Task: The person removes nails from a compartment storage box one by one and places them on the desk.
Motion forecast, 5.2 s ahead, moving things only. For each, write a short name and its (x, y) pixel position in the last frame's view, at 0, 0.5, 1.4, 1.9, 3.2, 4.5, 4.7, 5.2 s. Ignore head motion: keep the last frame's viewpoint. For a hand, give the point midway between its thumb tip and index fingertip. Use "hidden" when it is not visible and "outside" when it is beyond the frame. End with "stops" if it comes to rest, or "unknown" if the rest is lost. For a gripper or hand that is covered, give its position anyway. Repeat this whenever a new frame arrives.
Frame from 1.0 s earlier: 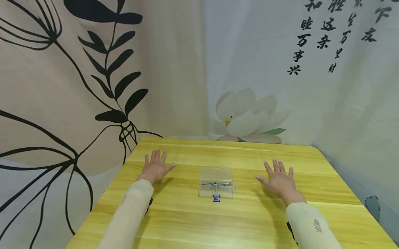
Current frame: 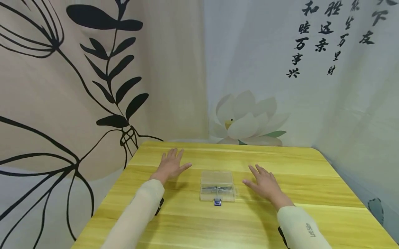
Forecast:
left hand: (183, 156) (192, 158) (202, 165) (204, 168) (205, 184) (205, 188) stops
right hand: (242, 173) (235, 177) (226, 185) (225, 187) (225, 189) unknown

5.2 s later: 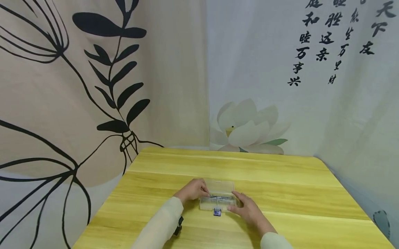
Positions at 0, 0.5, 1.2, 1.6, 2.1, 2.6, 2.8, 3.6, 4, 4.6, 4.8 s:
thin metal nail: hidden (210, 187) (192, 175) (187, 176) (184, 178) (182, 182) stops
left hand: (206, 197) (203, 186) (186, 175) (180, 176) (177, 179) (177, 180) (177, 181) (177, 174) (190, 176) (202, 187) (203, 188)

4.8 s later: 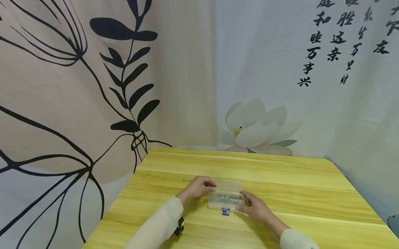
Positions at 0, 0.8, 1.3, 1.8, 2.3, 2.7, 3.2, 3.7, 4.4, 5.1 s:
thin metal nail: hidden hidden hidden hidden hidden hidden hidden hidden (218, 186) (199, 178)
left hand: (212, 188) (213, 190) (214, 193) (215, 194) (215, 196) (215, 196) (215, 196) (214, 196) (212, 186) (192, 177)

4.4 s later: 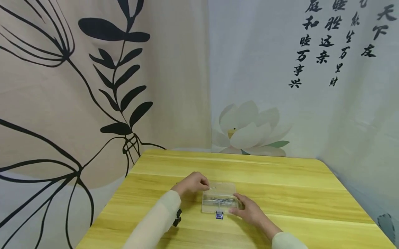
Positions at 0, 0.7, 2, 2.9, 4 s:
thin metal nail: (212, 188) (192, 180) (183, 185) (183, 185) hidden
left hand: (205, 189) (186, 180) (178, 184) (177, 181) (206, 183)

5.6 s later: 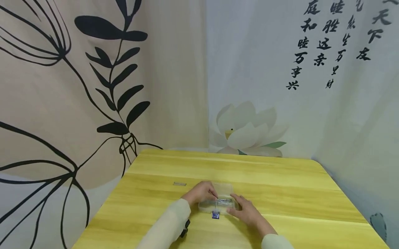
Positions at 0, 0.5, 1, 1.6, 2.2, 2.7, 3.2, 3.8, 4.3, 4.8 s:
thin metal nail: hidden hidden hidden (214, 185) (200, 180) (180, 185) (178, 185) (179, 187) stops
left hand: (214, 200) (214, 201) (213, 197) (208, 186) (193, 180) (174, 181) (171, 184) (173, 185) stops

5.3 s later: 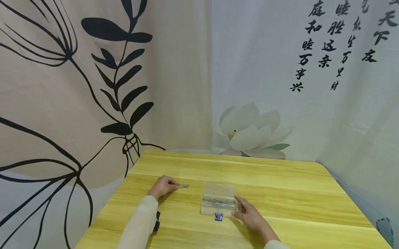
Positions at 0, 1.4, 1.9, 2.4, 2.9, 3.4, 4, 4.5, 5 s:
left hand: (174, 186) (201, 181) (209, 189) (214, 197) (213, 199) (213, 200) stops

